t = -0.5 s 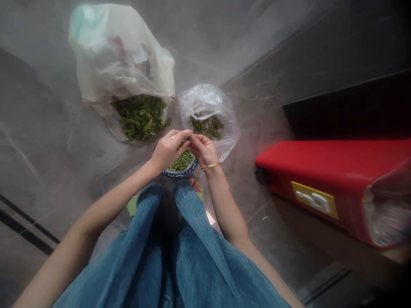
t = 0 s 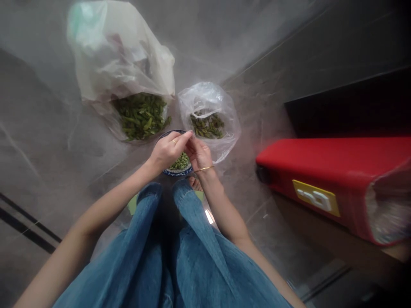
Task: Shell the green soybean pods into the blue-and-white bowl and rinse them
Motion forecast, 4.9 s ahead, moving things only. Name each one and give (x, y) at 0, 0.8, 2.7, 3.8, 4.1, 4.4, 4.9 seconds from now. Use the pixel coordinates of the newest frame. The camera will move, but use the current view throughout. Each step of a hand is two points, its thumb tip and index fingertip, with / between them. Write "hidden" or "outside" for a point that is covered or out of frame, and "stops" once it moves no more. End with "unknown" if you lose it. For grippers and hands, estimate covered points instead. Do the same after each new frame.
green soybean pod: (190, 137) (180, 141) hidden hidden hidden hidden hidden
left hand: (185, 142)/(193, 134) (176, 142)/(175, 133) (166, 123)/(171, 115) (183, 141)/(187, 141) (177, 143)/(180, 142) (175, 144)/(176, 142) (175, 147)/(173, 144)
right hand: (189, 136)/(189, 138) (182, 145)/(183, 142) (219, 123)/(219, 122) (188, 138)/(184, 139) (185, 142)/(182, 141) (180, 142)/(179, 144) (181, 143)/(179, 145)

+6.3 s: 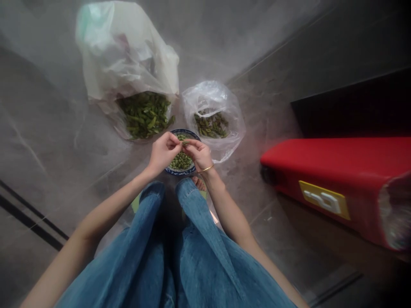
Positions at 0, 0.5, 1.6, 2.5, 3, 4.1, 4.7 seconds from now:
green soybean pod: hidden hidden hidden (208, 129) (190, 137) (183, 139) (177, 145)
left hand: (182, 145)/(177, 144) (173, 139)/(169, 138) (169, 129)/(176, 126) (182, 137)/(186, 128) (184, 142)/(190, 132) (179, 140)/(179, 128) (173, 145)/(175, 134)
right hand: (184, 145)/(185, 142) (180, 147)/(181, 139) (216, 127)/(216, 126) (209, 128)/(207, 128) (190, 133)/(187, 143) (189, 134)/(181, 139) (179, 145)/(179, 143)

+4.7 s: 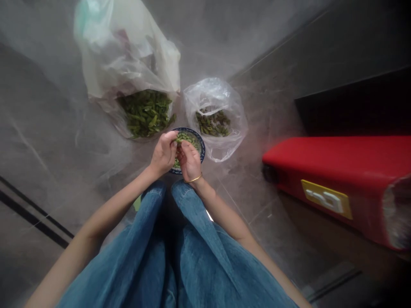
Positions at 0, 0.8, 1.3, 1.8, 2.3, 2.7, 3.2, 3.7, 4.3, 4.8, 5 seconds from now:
green soybean pod: hidden hidden hidden hidden hidden hidden hidden hidden hidden (214, 119) (194, 136)
left hand: (175, 145)/(177, 133) (180, 144)/(182, 142) (179, 144)/(179, 141) (175, 140)/(175, 136) (175, 144)/(177, 135) (178, 144)/(180, 135) (180, 146)/(183, 140) (178, 142)/(179, 142) (160, 105)/(162, 98) (175, 127)/(182, 124) (186, 140)/(195, 132)
right hand: (181, 144)/(180, 142) (182, 144)/(185, 143) (179, 143)/(178, 143) (176, 144)/(177, 144) (181, 145)/(182, 143) (183, 141)/(183, 145) (183, 141)/(180, 147) (177, 147)/(175, 143) (220, 116)/(219, 114) (213, 118)/(214, 118) (195, 140)/(193, 138)

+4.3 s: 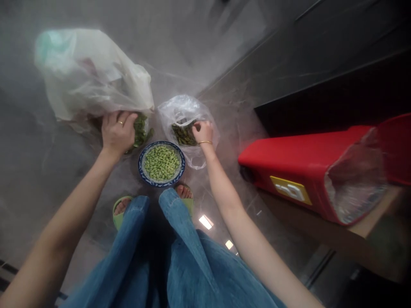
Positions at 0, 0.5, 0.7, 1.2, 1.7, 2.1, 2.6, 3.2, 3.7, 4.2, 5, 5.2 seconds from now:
green soybean pod: hidden (189, 131) (170, 149) (164, 155) (155, 155) (160, 155) (160, 158) hidden hidden hidden hidden hidden
left hand: (135, 123)/(137, 116) (151, 142)/(158, 139) (163, 154)/(170, 146) (158, 160)/(165, 152) (152, 158)/(155, 150) (157, 159)/(158, 151) (159, 162)/(158, 155) (133, 139)/(136, 138) (125, 140)/(133, 138) (137, 145)/(144, 145) (148, 151)/(152, 152) (148, 151)/(153, 152)
right hand: (195, 127)/(194, 126) (188, 131)/(189, 130) (171, 153)/(171, 151) (161, 153)/(160, 158) (156, 159)/(156, 158) (162, 156)/(164, 157) (161, 158)/(163, 159) (157, 171)/(155, 167) unknown

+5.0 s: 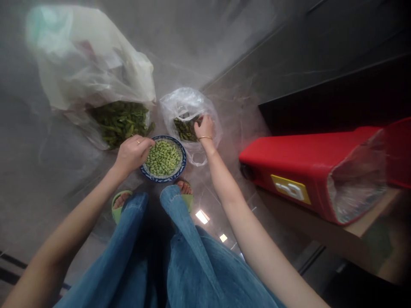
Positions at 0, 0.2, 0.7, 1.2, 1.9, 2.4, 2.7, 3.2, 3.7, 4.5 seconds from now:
green soybean pod: hidden hidden hidden hidden hidden (196, 128) (186, 134) (191, 132) (171, 141) (161, 149)
left hand: (148, 145)/(153, 146) (148, 145)/(154, 146) (148, 147)/(154, 148) (149, 146)/(155, 148) (151, 148)/(156, 150) (153, 147)/(158, 149) (159, 146)/(163, 135) (159, 145)/(163, 132) (161, 151)/(171, 138) (158, 150)/(165, 139)
right hand: (197, 122)/(197, 119) (198, 119)/(197, 116) (189, 121)/(189, 123) (192, 127)/(190, 126) (187, 131)/(185, 128) (194, 125)/(196, 123) (189, 133)/(186, 132) (189, 131)/(189, 137) (170, 140)/(171, 154) (165, 148)/(170, 158)

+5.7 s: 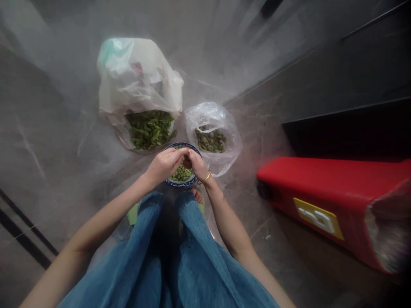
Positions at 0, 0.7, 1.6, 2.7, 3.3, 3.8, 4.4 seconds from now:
green soybean pod: (186, 152) (183, 149) (179, 150) (179, 150) (177, 153) stops
left hand: (182, 156)/(189, 151) (179, 152)/(183, 148) (176, 151)/(172, 147) (175, 152)/(173, 144) (175, 156)/(174, 149) (173, 151)/(167, 143) (175, 155)/(169, 146)
right hand: (187, 148)/(186, 157) (182, 152)/(181, 158) (179, 152)/(180, 152) (180, 151)/(179, 152) (178, 154)/(179, 153) (175, 152)/(177, 153) (177, 156)/(180, 155)

